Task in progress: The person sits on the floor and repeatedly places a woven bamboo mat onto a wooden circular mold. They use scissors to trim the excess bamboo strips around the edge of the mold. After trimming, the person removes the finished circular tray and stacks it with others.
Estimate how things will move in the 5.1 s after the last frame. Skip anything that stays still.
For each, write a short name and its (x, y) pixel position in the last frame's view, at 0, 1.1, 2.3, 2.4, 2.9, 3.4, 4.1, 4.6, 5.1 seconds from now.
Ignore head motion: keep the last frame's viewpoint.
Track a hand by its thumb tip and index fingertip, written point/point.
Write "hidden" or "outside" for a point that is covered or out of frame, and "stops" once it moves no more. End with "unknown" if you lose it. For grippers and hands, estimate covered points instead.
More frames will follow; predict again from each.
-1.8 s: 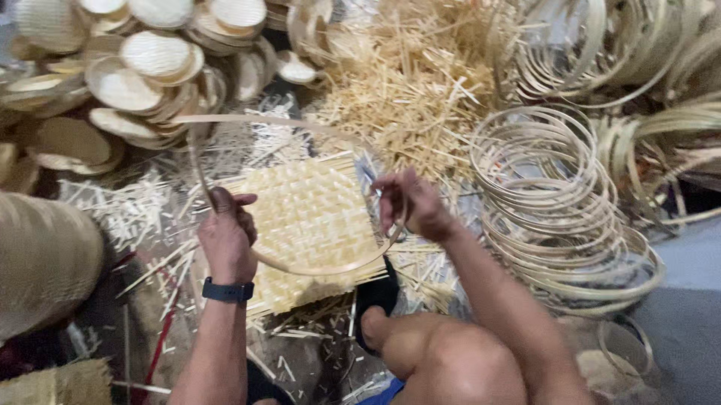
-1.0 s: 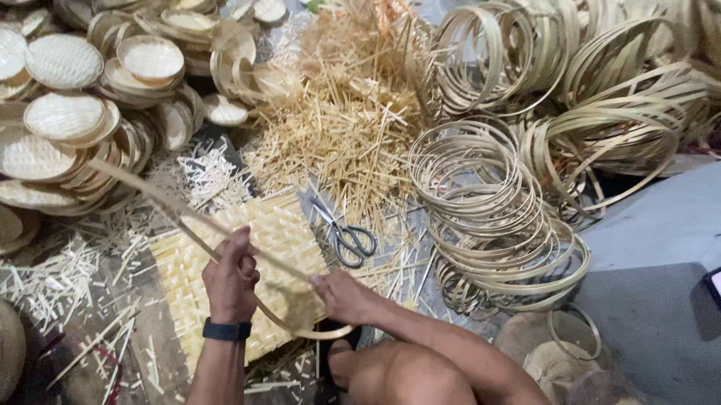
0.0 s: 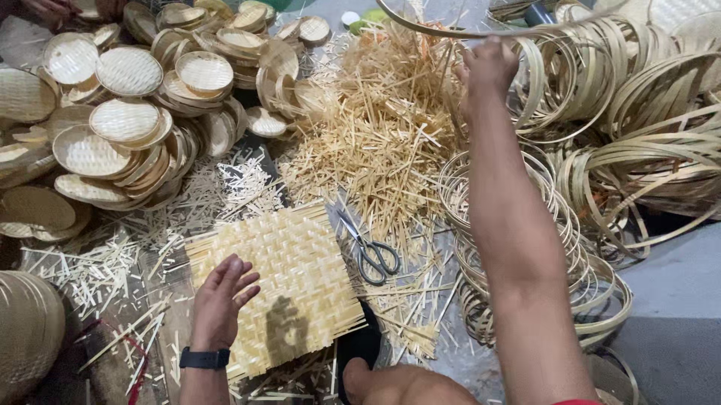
long curved bamboo strip: (484, 34) (444, 91) (444, 91) (444, 91) hidden hidden hidden hidden hidden
thin bamboo hoop: hidden (513, 219) (266, 204) (254, 216) (268, 253) (251, 250) (246, 257) (266, 286) (270, 282)
left hand: (236, 265)/(237, 259) (236, 285)/(241, 281) (139, 255)/(168, 252) (135, 265)/(162, 260) (158, 261)/(176, 273) (129, 278)/(164, 280) (154, 315)/(157, 297) (202, 320)/(193, 313) (209, 319)/(201, 312)
right hand: (496, 31)/(485, 35) (496, 274)/(504, 264) (351, 133)/(348, 159) (343, 149)/(323, 177) (326, 172)/(338, 201) (338, 193)/(334, 220) (320, 222)/(319, 219) (326, 264)/(324, 252) (326, 258)/(326, 250)

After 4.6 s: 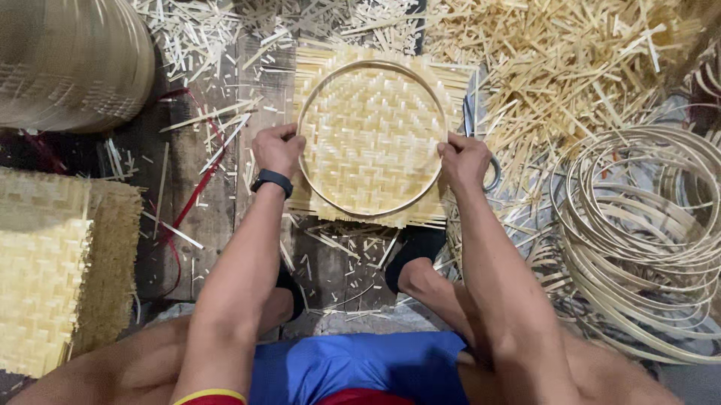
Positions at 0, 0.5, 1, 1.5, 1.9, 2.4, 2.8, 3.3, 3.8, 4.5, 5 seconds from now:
thin bamboo hoop: (372, 138) (376, 136) (381, 142) (381, 143) (395, 150) (389, 154) (384, 165) (378, 172) (377, 167) (375, 135) (392, 131)
woven bamboo mat: (374, 137) (374, 137) (374, 137) (374, 137) (399, 141) (392, 143) (386, 160) (379, 168) (378, 164) (375, 134) (392, 128)
left hand: (299, 139)/(293, 128) (305, 141)/(299, 131) (313, 146)/(307, 139) (314, 145)/(308, 137) (406, 78)/(408, 67) (405, 74)/(400, 74) (402, 78)/(391, 94) (396, 84)/(377, 106) (339, 90)/(343, 99) (291, 106)/(294, 122) (267, 110)/(300, 116)
right hand: (443, 146)/(447, 133) (447, 141)/(450, 132) (450, 147)/(454, 141) (450, 147)/(454, 142) (353, 214)/(357, 171) (417, 89)/(426, 71) (428, 96)/(431, 104) (437, 114)/(429, 142) (446, 111)/(437, 136) (483, 123)/(484, 146) (507, 129)/(473, 124)

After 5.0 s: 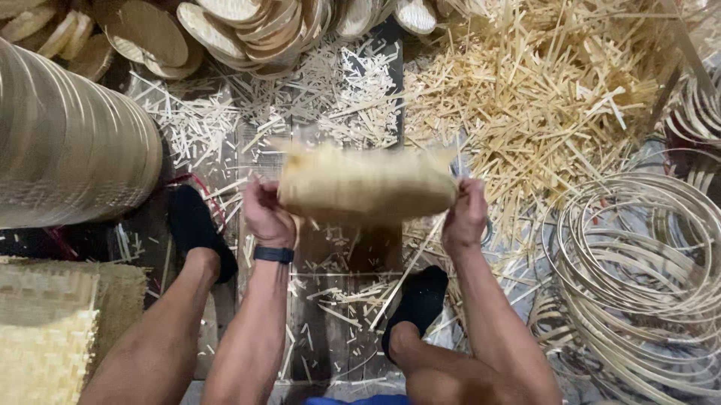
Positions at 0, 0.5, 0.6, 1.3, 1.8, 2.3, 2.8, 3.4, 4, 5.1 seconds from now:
thin bamboo hoop: (367, 189) (364, 215) (365, 218) (361, 230) (366, 233) (360, 224) (361, 225) (356, 224) (351, 227) (358, 230)
woven bamboo mat: (367, 186) (364, 215) (365, 217) (361, 230) (366, 233) (362, 224) (362, 225) (356, 224) (351, 226) (358, 230)
round wooden mold: (367, 205) (364, 215) (363, 218) (361, 229) (366, 232) (360, 224) (361, 225) (355, 223) (352, 226) (357, 229)
metal scissors: (464, 174) (464, 174) (464, 174) (464, 174) (457, 210) (443, 214) (425, 195) (434, 203) (446, 195) (422, 193)
left hand: (247, 180)/(278, 181) (325, 206)/(286, 195) (351, 218)/(308, 203) (348, 217)/(290, 192) (344, 220)/(295, 188) (394, 240)/(389, 194) (394, 243)/(394, 197) (379, 259)/(401, 218) (399, 235)/(367, 207) (369, 279)/(381, 237)
right hand: (477, 180)/(446, 175) (407, 207)/(419, 195) (379, 210)/(387, 178) (410, 221)/(418, 202) (454, 242)/(469, 231) (436, 230)/(455, 213) (428, 211)/(445, 200) (436, 217)/(446, 209) (440, 215)/(457, 209) (426, 206)/(439, 189)

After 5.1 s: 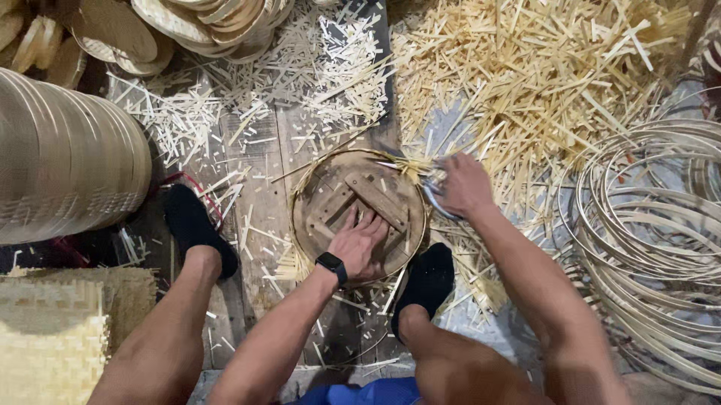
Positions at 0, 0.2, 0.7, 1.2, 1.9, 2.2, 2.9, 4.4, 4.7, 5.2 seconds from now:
metal scissors: (421, 174) (432, 179) (427, 176) (429, 173) (414, 168) (432, 177) (422, 176) (426, 170) (401, 161) (485, 168)
left hand: (374, 266)/(384, 222) (368, 258)/(378, 222) (395, 222)/(358, 177) (385, 232)/(368, 180) (374, 252)/(386, 201) (370, 248)/(370, 200) (390, 235)/(363, 198) (346, 269)/(371, 225) (348, 265)/(374, 225) (366, 154)/(361, 150)
right hand: (431, 184)/(445, 165) (449, 187)/(457, 180) (439, 194)/(453, 185) (436, 195)/(457, 186) (420, 181)/(434, 164) (447, 188)/(459, 183) (440, 192)/(454, 176) (433, 189)/(452, 173) (429, 176)/(436, 169) (474, 214)/(475, 216)

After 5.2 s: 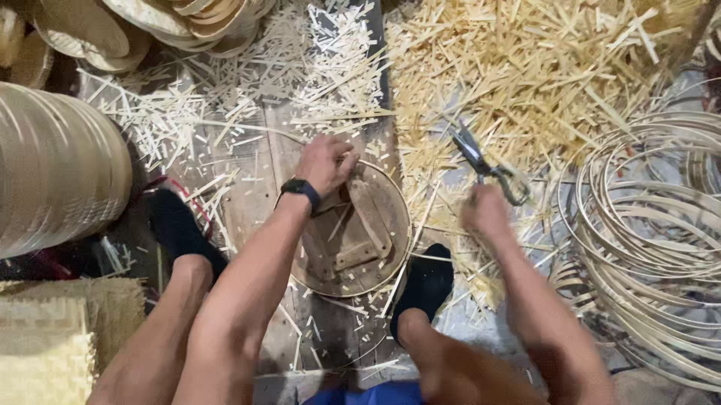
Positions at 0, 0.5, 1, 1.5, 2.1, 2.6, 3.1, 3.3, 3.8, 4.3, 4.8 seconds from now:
thin bamboo hoop: (344, 228) (341, 230) (343, 219) (346, 210) (349, 180) (339, 180) (397, 171) (333, 146) (287, 134) (348, 173) (327, 147)
woven bamboo mat: (344, 228) (341, 230) (343, 218) (347, 210) (350, 179) (340, 179) (391, 162) (334, 145) (288, 133) (351, 171) (328, 145)
round wooden mold: (346, 230) (344, 231) (343, 219) (346, 211) (348, 180) (339, 179) (411, 182) (444, 212) (363, 201) (329, 159) (329, 159)
left hand: (357, 155)/(352, 150) (369, 161)/(360, 161) (287, 187)/(283, 188) (288, 221)/(289, 225) (339, 238)/(336, 238) (316, 216)/(299, 209) (348, 218)/(339, 172) (272, 176)/(268, 151) (166, 152)/(179, 142) (312, 144)/(288, 129) (371, 222)/(370, 192)
right hand: (468, 211)/(469, 212) (402, 213)/(406, 215) (460, 194)/(451, 189) (408, 218)/(408, 211) (412, 202)/(416, 204) (358, 200)/(374, 167) (433, 175)/(416, 155) (497, 199)/(458, 177) (414, 185)/(390, 175) (416, 225)/(421, 231) (409, 214)/(414, 222)

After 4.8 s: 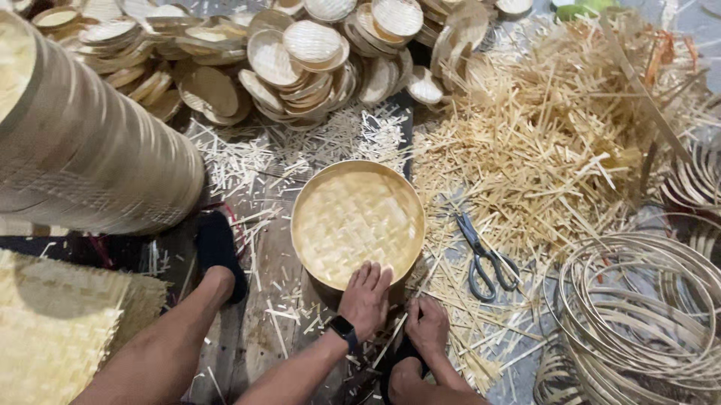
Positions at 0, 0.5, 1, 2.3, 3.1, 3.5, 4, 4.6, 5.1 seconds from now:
thin bamboo hoop: (358, 225) (359, 214) (126, 19) outside outside outside hidden hidden hidden
woven bamboo mat: (358, 225) (359, 214) (135, 30) outside outside outside hidden hidden hidden
woven bamboo mat: (54, 326) (54, 326) (54, 326) (54, 326) outside (205, 265) (375, 266) (362, 254) (393, 270)
left hand: (379, 298)/(383, 271) (361, 287)/(376, 266) (112, 126)/(141, 113) outside outside (183, 360)/(189, 309) (323, 272)/(312, 260) (309, 266)/(298, 265) (367, 328)/(369, 323)
right hand: (413, 301)/(416, 311) (413, 297)/(412, 304) (418, 288)/(420, 294) (418, 280)/(413, 280) (415, 285)/(418, 291) (414, 288)/(413, 289) (421, 279)/(426, 279) (362, 295)/(371, 263) (360, 304)/(364, 271)

